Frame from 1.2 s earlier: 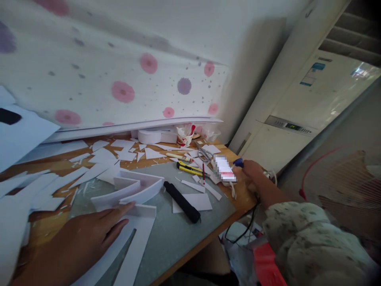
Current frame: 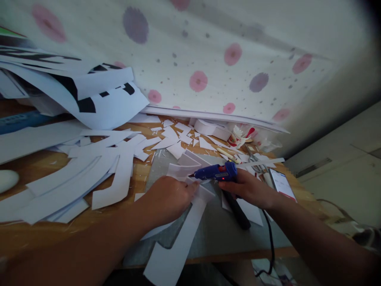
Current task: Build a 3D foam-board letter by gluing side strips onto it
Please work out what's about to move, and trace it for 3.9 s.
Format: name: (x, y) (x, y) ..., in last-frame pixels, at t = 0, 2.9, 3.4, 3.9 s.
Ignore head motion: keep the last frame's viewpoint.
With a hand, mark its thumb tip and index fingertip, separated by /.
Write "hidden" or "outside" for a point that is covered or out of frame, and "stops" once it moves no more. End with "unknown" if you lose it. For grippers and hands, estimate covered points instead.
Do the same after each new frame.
blue hot glue gun: (218, 172) hidden (330, 190) (377, 215)
white foam-board letter with side walls: (194, 194) (180, 180) stops

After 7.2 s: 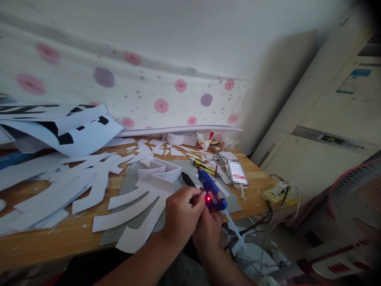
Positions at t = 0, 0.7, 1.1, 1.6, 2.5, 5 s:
blue hot glue gun: (211, 191) (209, 190) (209, 190) (195, 186) (162, 164) (253, 171)
white foam-board letter with side walls: (152, 189) (152, 189) (152, 189) (152, 189) (162, 187) (156, 192)
left hand: (201, 192)/(202, 198) (195, 191)/(197, 196) (190, 190)/(193, 191) (167, 207)/(170, 211) (159, 210)/(162, 205) (155, 205)/(159, 202)
right hand: (200, 197)/(193, 198) (198, 198)/(193, 194) (197, 199)/(195, 195) (192, 194)/(188, 192) (168, 174)/(171, 174) (229, 175)/(232, 171)

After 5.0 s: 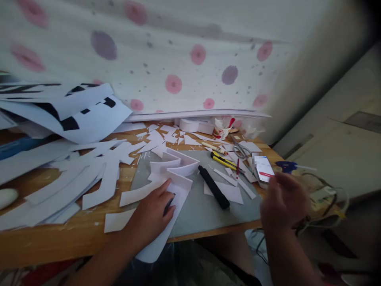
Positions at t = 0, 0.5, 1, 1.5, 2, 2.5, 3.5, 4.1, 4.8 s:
white foam-board letter with side walls: (169, 184) (169, 182) (169, 183) (169, 185) (164, 187) (167, 183) (168, 184) (163, 187) (150, 190)
small white foam scrap: hidden hidden hidden hidden hidden hidden (228, 170) (203, 170) (161, 180)
left hand: (171, 205)/(174, 200) (174, 210)/(174, 200) (177, 213)/(175, 199) (160, 215)/(166, 207) (152, 222)/(163, 213) (167, 222)/(174, 213) (154, 221)/(156, 209) (151, 220)/(157, 216) (146, 227)/(154, 223)
right hand: (267, 179)/(270, 173) (179, 181)/(181, 177) (189, 177)/(189, 173) (233, 178)/(229, 176) (202, 176)/(202, 167) (219, 166)/(218, 162) (228, 168)/(233, 170) (203, 170)/(207, 169) (164, 184)/(171, 193)

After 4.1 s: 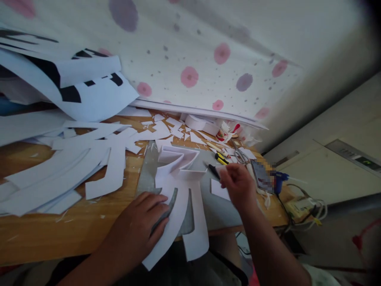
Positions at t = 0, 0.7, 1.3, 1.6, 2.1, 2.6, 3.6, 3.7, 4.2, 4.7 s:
white foam-board letter with side walls: (179, 183) (170, 184) (167, 186) (166, 186) (165, 187) (177, 187) (186, 186) (185, 185) (186, 186) (204, 177)
black utility knife: (214, 171) (214, 171) (214, 171) (214, 171) (214, 171) (214, 171) (214, 171) (214, 171) (214, 171) (228, 178)
small white foam scrap: (221, 171) (185, 175) (184, 179) (182, 182) (182, 183) (192, 186) (249, 183) (247, 180) (243, 179) (243, 179)
left hand: (165, 216)/(170, 212) (161, 224)/(168, 220) (160, 225)/(167, 223) (160, 224)/(167, 223) (160, 223)/(166, 223) (161, 220)/(166, 221) (167, 216)/(166, 208) (166, 217)/(167, 207) (170, 219)/(171, 205) (197, 194)/(206, 178)
right hand: (220, 170)/(221, 170) (179, 179)/(185, 190) (178, 182)/(183, 192) (178, 184)/(181, 192) (179, 186)/(181, 192) (190, 191)/(197, 200) (254, 183)/(247, 187) (254, 179)/(250, 186) (223, 199)/(215, 190) (232, 189)/(227, 182)

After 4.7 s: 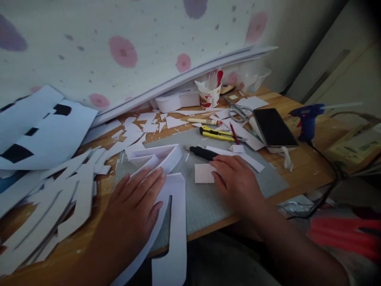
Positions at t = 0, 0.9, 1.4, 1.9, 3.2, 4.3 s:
white foam-board letter with side walls: (163, 178) (162, 184) (164, 185) (165, 187) (164, 186) (153, 193)
black utility knife: (213, 156) (206, 220) (198, 223) (195, 224) (204, 230) (221, 152)
left hand: (158, 203)/(165, 179) (158, 202)/(160, 176) (156, 200)/(159, 176) (155, 202)/(162, 179) (153, 196)/(159, 176) (90, 230)/(95, 214)
right hand: (214, 172)/(207, 165) (205, 215)/(195, 189) (194, 219)/(189, 191) (193, 216)/(188, 191) (198, 221)/(194, 200) (200, 180)/(196, 171)

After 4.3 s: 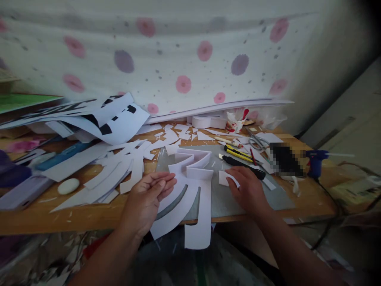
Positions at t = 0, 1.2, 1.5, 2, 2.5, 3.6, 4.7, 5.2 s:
rectangular white foam strip: (225, 179) (230, 178) (232, 175) (202, 195) (186, 195) (195, 194) hidden hidden
left hand: (167, 180)/(166, 174) (154, 196)/(154, 189) (159, 202)/(159, 196) (212, 243)/(208, 225) (193, 228)/(191, 207) (207, 227)/(211, 221) (172, 187)/(172, 180) (170, 177)/(172, 172)
right hand: (229, 177)/(224, 172) (231, 186)/(232, 175) (238, 184)/(241, 167) (210, 208)/(205, 191) (213, 247)/(210, 224) (214, 249)/(210, 227) (219, 244)/(211, 228) (219, 241)/(211, 228)

